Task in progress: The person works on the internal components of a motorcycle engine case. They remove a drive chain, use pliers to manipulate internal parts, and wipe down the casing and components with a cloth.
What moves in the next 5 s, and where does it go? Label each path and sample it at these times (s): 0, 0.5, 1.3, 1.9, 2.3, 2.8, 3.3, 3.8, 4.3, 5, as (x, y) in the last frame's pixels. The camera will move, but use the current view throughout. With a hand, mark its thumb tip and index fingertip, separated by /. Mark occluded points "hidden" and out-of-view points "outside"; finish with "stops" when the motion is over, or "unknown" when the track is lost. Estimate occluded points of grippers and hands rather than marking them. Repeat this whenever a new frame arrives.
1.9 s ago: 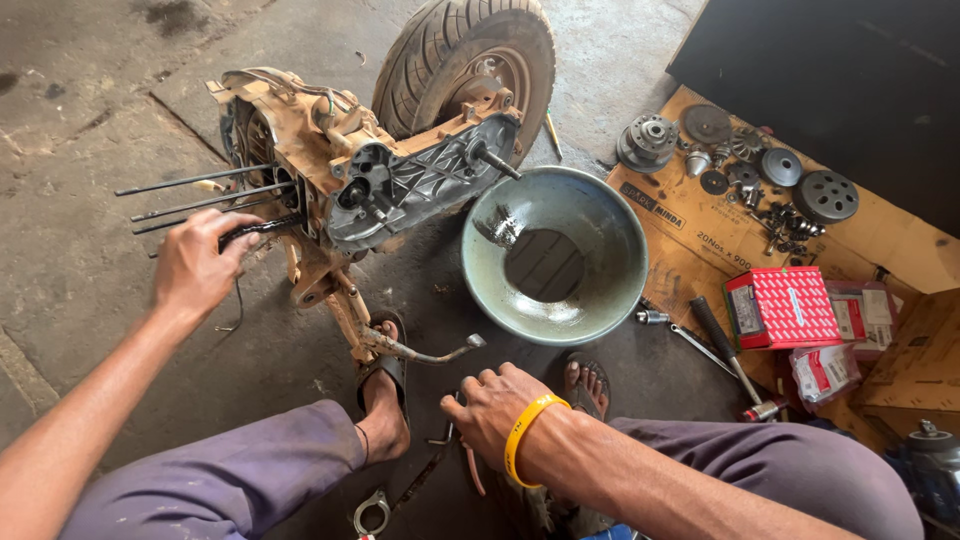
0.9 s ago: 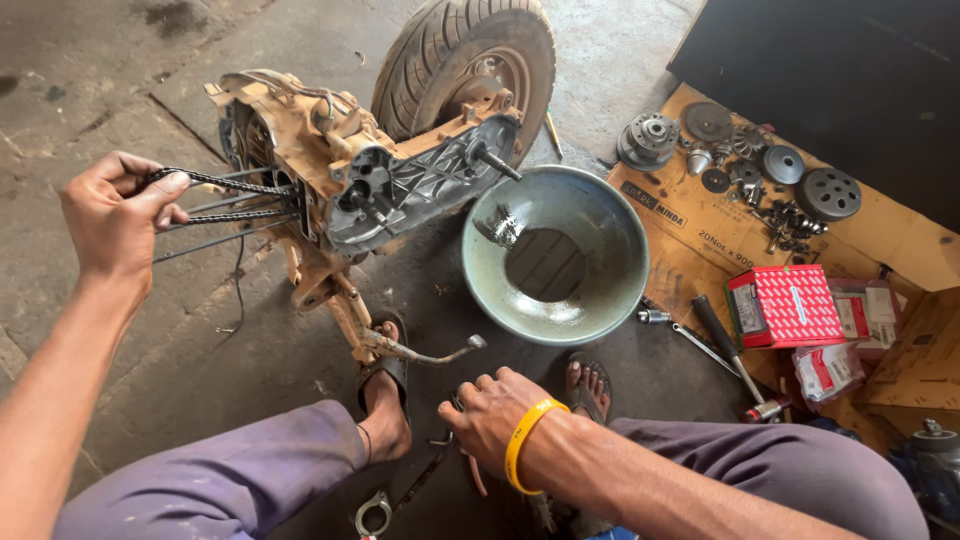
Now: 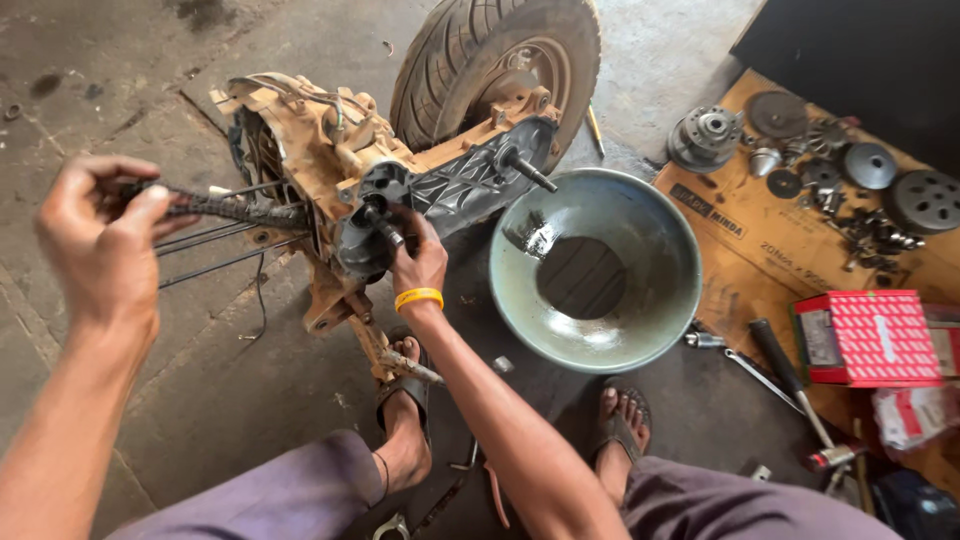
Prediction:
black drive chain: (218, 207) (246, 215) (244, 222) (249, 225) (252, 224) (237, 237) (212, 214) (190, 227) (223, 264) (271, 284)
left hand: (156, 190)/(149, 172) (202, 204)/(199, 186) (207, 208)/(204, 188) (221, 211)/(218, 192) (220, 210)/(222, 194) (219, 230)/(212, 221) (154, 188)/(149, 176) (128, 209)/(128, 199) (190, 265)/(189, 240) (228, 277)/(222, 276)
right hand: (397, 236)/(393, 209) (369, 221)/(371, 212) (377, 220)/(385, 209) (370, 218)/(373, 209) (372, 222)/(375, 208) (392, 228)/(388, 216) (367, 271)/(352, 262) (243, 267)/(286, 232) (280, 261)/(287, 275) (413, 269)/(414, 256)

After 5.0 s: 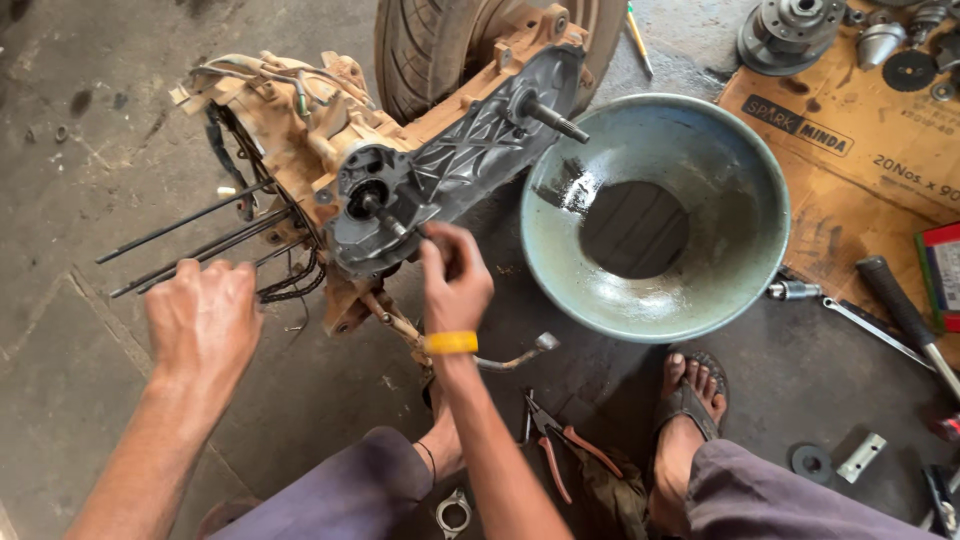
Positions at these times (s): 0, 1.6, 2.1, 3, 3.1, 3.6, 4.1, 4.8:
red-handled pliers: (552, 434) (552, 434) (562, 430) (365, 315) (361, 309) (349, 292) (337, 289) (401, 305)
left hand: (242, 283)/(236, 283) (330, 201)/(317, 175) (337, 197)/(308, 115) (319, 201)/(295, 113) (319, 200)/(297, 112) (316, 199)/(294, 111) (316, 204)/(296, 116) (340, 219)/(309, 132)
right hand: (428, 247)/(428, 233) (548, 429)/(581, 405) (574, 419)/(591, 417) (374, 245)/(380, 269) (373, 247)/(376, 270) (371, 254)/(364, 257) (367, 275)/(352, 259) (413, 304)/(401, 288)

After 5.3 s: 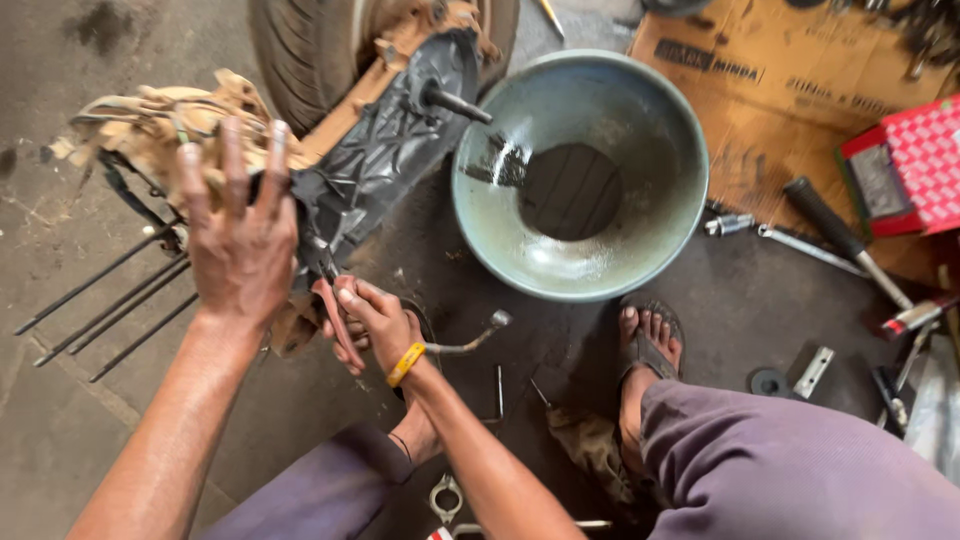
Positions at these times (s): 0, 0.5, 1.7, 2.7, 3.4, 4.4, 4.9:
red-handled pliers: (333, 288) (335, 278) (377, 237) (330, 273) (307, 280) (280, 274) (278, 269)
left hand: (284, 199)/(270, 188) (274, 198)/(257, 200) (284, 203)/(278, 207) (294, 203)/(289, 219) (276, 114)/(264, 93) (271, 116)/(278, 116) (264, 114)/(274, 121)
right hand: (346, 291)/(324, 288) (344, 280)/(320, 282) (369, 251)/(357, 243) (326, 288)/(311, 284) (305, 282)/(283, 290) (308, 272)/(268, 318) (294, 273)/(255, 319)

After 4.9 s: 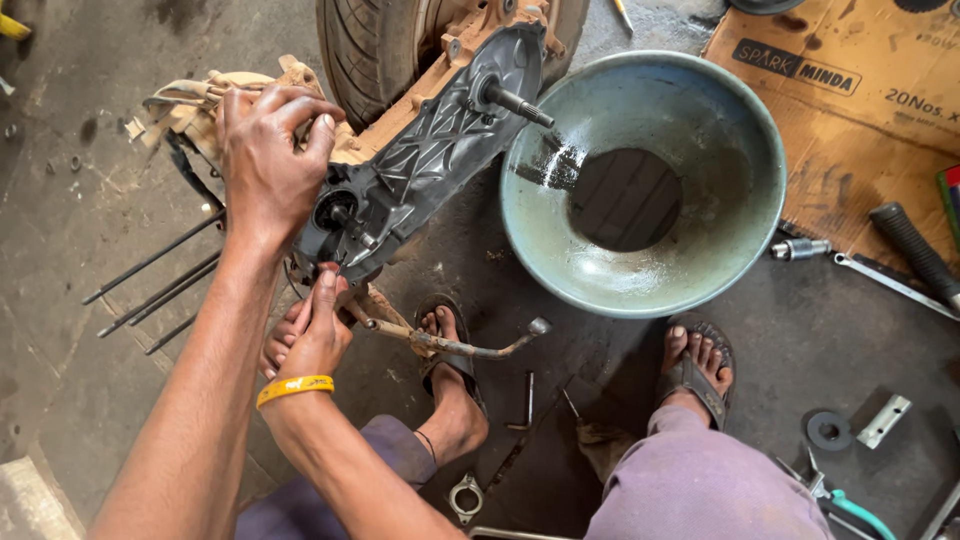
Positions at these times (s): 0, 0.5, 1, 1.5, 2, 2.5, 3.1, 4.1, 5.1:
black drive chain: hidden hidden hidden hidden hidden (278, 304) (209, 262) (255, 275) (265, 282)
red-handled pliers: (324, 278) (328, 281) (369, 288) (521, 330) (542, 386) (551, 383) stops
left hand: (322, 118)/(331, 124) (327, 124)/(333, 127) (324, 122)/(332, 124) (320, 127)/(323, 121) (229, 321)/(249, 313) (287, 309)/(282, 303) (182, 258)/(189, 251) (239, 282)/(248, 274) (260, 295)/(246, 275)
right hand: (340, 277)/(299, 319) (329, 276)/(303, 313) (349, 305)/(340, 309) (495, 348)/(510, 334) (521, 407)/(558, 397) (499, 329)/(517, 303) (355, 266)/(357, 240) (356, 236)/(354, 210) (362, 222)/(367, 204)

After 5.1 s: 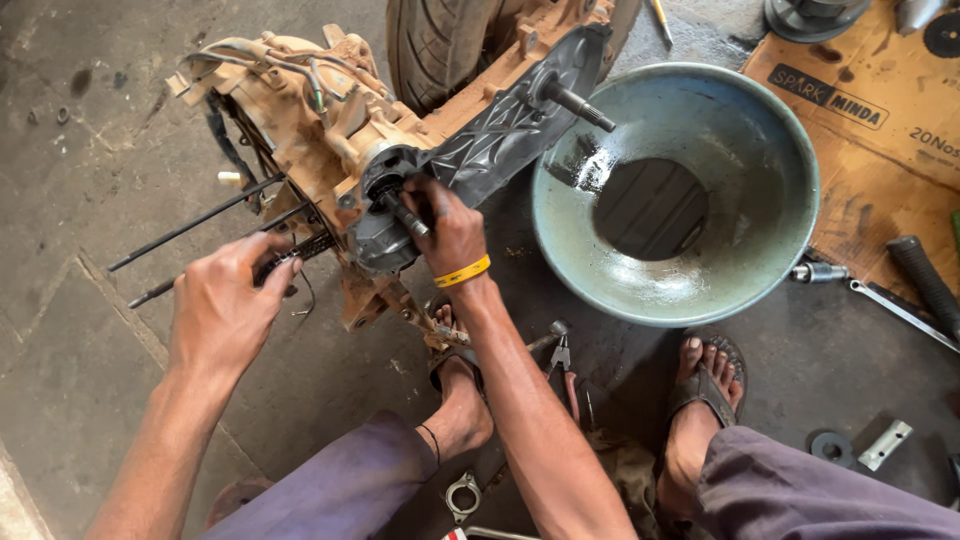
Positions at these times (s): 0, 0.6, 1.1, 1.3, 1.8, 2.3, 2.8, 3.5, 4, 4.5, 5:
black drive chain: (300, 251) (393, 192) (419, 182) (430, 179) (568, 215) (849, 375) outside (160, 383) (301, 389) stops
olive-brown cloth rag: (624, 471) (624, 471) (624, 471) (624, 471) (624, 471) (624, 471) (624, 471) (624, 471) (624, 471) (589, 474) outside
left hand: (298, 263)/(282, 241) (294, 254)/(284, 231) (283, 256)/(280, 250) (283, 249)/(272, 246) (265, 223)/(250, 204) (172, 298)/(179, 257) unknown
right hand: (403, 199)/(410, 181) (422, 192)/(433, 185) (443, 173)/(444, 154) (466, 166)/(469, 151) (634, 188)/(617, 163) unknown

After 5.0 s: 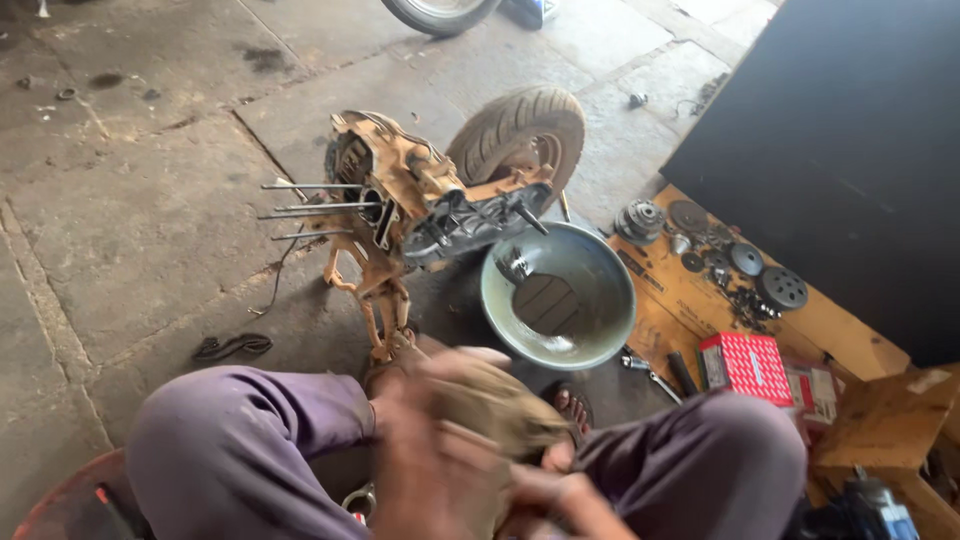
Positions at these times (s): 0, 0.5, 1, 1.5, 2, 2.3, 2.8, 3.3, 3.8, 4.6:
olive-brown cloth rag: (483, 420) (506, 380) (524, 350) (480, 420) (453, 406) (435, 401) (475, 434) (485, 425) (442, 268) (444, 256)
left hand: (498, 457)/(498, 427) (436, 418)/(455, 406) (458, 452)/(499, 429) (493, 466)/(482, 403) (445, 420)/(453, 395) (415, 416)/(425, 396) (424, 417)/(412, 403) (440, 409)/(444, 379) (335, 211)/(316, 174) (332, 213)/(324, 181)
right hand: (532, 458)/(502, 443) (591, 483)/(588, 427) (543, 368)/(517, 357) (526, 423)/(493, 414) (425, 461)/(428, 418) (503, 459)/(493, 418) (538, 433)/(537, 424) (456, 433)/(469, 404) (435, 292)/(443, 274) (473, 235)/(456, 231)

